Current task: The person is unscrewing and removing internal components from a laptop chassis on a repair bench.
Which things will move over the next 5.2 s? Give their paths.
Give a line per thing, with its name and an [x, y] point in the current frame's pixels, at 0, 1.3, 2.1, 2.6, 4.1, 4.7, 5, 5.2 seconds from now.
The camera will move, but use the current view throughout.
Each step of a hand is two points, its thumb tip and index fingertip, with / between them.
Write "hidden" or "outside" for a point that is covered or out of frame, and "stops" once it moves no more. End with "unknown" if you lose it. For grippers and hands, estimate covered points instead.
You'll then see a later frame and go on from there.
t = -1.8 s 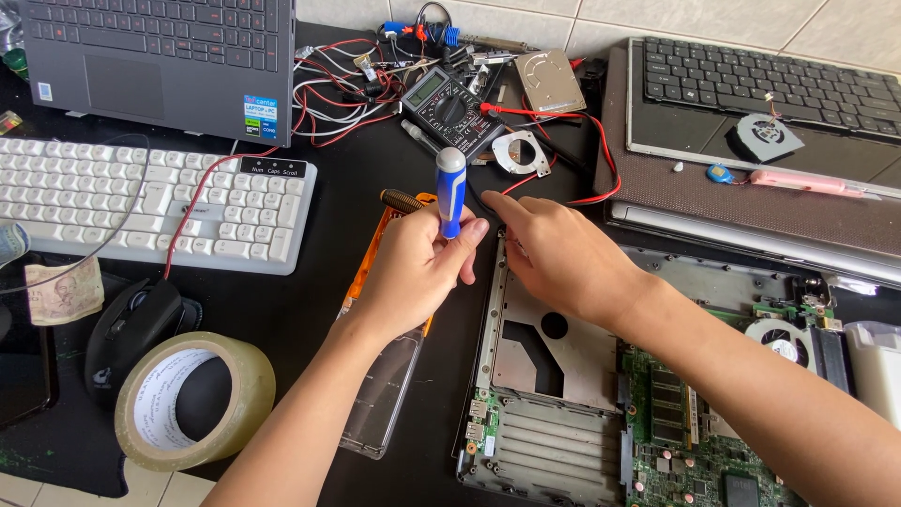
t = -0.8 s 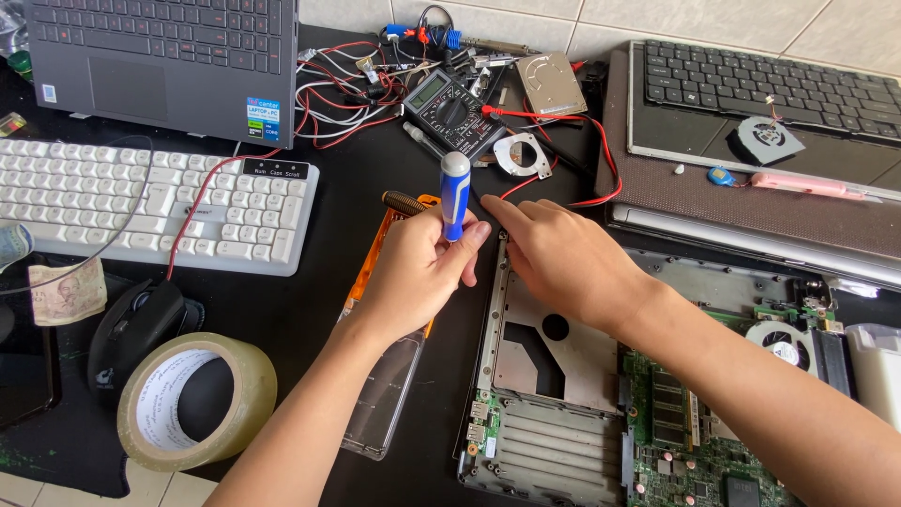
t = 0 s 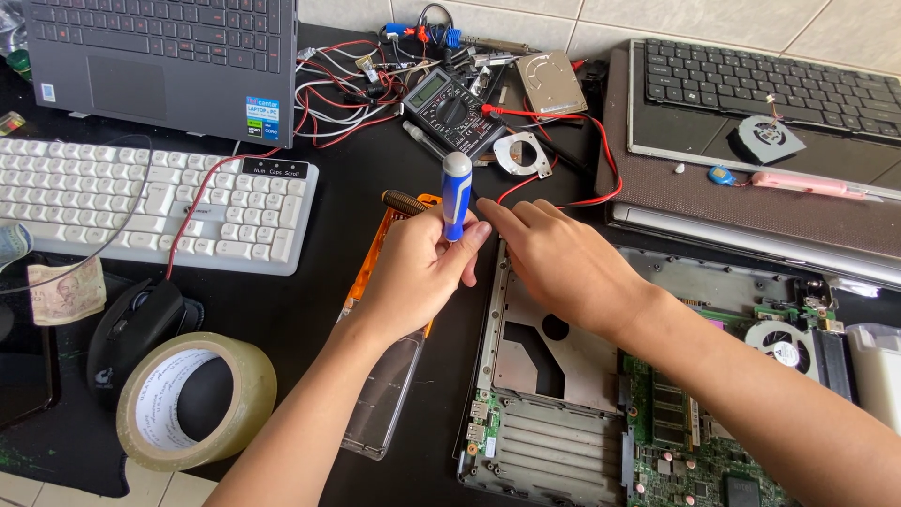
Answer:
blue and silver screwdriver: [455, 208] [458, 211] [457, 210] [456, 211] [497, 166] [510, 183] [513, 182] [521, 187]
left hand: [479, 228]/[481, 251] [480, 228]/[481, 253] [480, 228]/[481, 251] [479, 229]/[480, 253] [522, 198]/[534, 192] [530, 207]/[534, 208] [530, 210]/[537, 212] [535, 213]/[542, 216]
right hand: [519, 240]/[487, 205] [507, 260]/[489, 211] [514, 258]/[499, 219] [514, 258]/[504, 230] outside [605, 155]/[602, 99] [583, 138]/[582, 74] [545, 129]/[529, 55]

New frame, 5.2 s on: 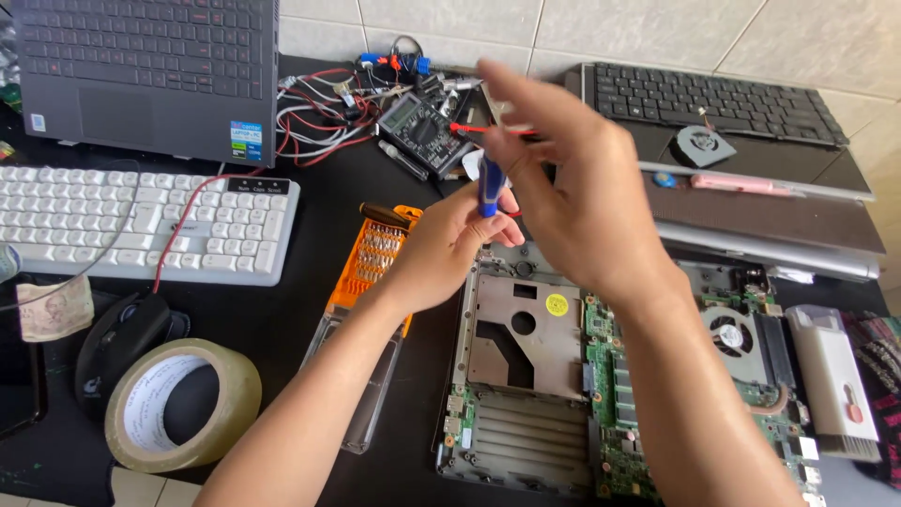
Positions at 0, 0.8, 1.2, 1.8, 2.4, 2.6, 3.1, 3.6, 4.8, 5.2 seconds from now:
left hand: [504, 214]/[511, 218] [498, 226]/[490, 242] [495, 221]/[474, 252] [497, 229]/[491, 239] [491, 226]/[475, 255] [489, 227]/[467, 255] [496, 233]/[456, 261] [491, 228]/[458, 260] [490, 231]/[474, 250] [484, 233]/[467, 259]
right hand: [500, 136]/[483, 78] [449, 165]/[487, 147] [491, 166]/[454, 120] [476, 170]/[475, 127] [487, 163]/[463, 115] [485, 166]/[463, 133] [449, 169]/[512, 175] [476, 183]/[443, 116] [498, 181]/[464, 132] [456, 194]/[485, 162]

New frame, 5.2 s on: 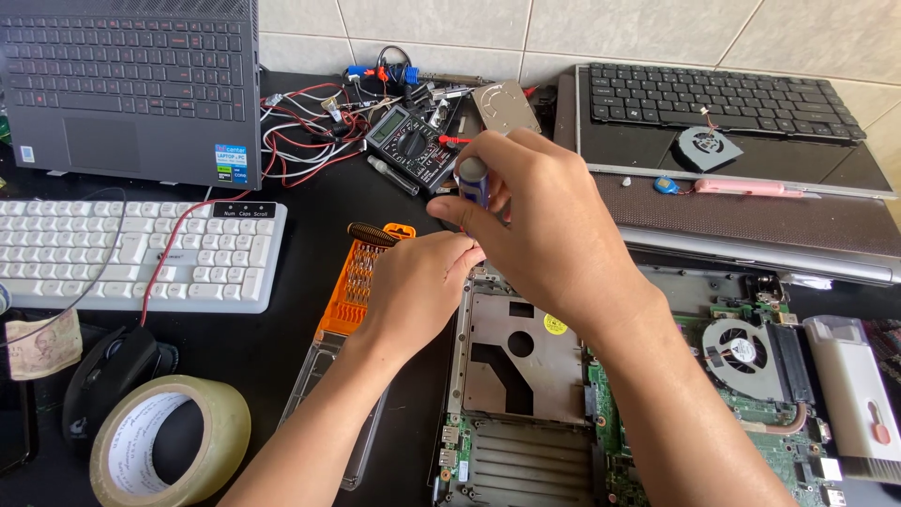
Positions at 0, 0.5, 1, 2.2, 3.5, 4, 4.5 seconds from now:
left hand: [473, 246]/[456, 274] [480, 244]/[460, 274] [481, 245]/[460, 275] [487, 248]/[468, 248] [483, 250]/[478, 250] [481, 247]/[475, 265] [474, 244]/[478, 259]
right hand: [434, 213]/[463, 178] [479, 186]/[439, 150] [434, 211]/[442, 148] [443, 199]/[452, 168] [459, 191]/[466, 172] [452, 200]/[443, 149] [466, 189]/[435, 158]

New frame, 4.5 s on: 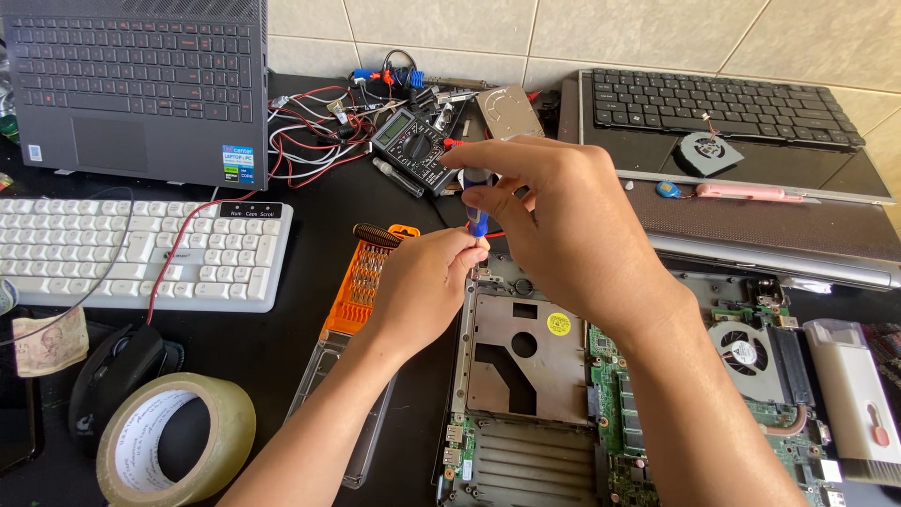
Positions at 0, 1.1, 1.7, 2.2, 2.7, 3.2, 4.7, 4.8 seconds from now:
right hand: [473, 191]/[444, 160] [490, 163]/[451, 148] [494, 163]/[460, 144] [476, 171]/[459, 139] [508, 170]/[462, 145] [475, 191]/[472, 157] [489, 166]/[454, 153] [485, 167]/[454, 153]

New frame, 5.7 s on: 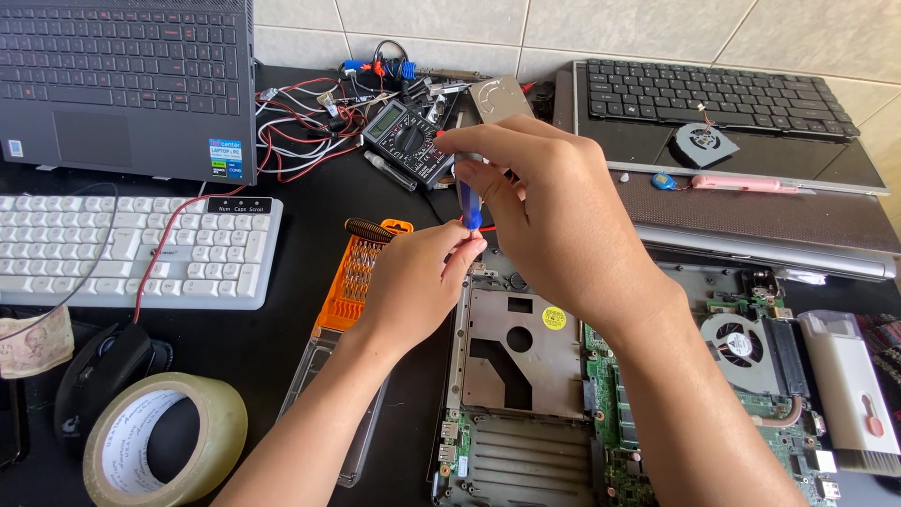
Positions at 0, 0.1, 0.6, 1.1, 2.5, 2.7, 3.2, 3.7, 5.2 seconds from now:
right hand: [470, 162]/[439, 147] [469, 162]/[437, 148] [466, 165]/[438, 150] [465, 167]/[445, 148] [452, 175]/[448, 153] [450, 175]/[449, 153] [449, 175]/[447, 153] [446, 175]/[446, 154] [427, 207]/[458, 168]

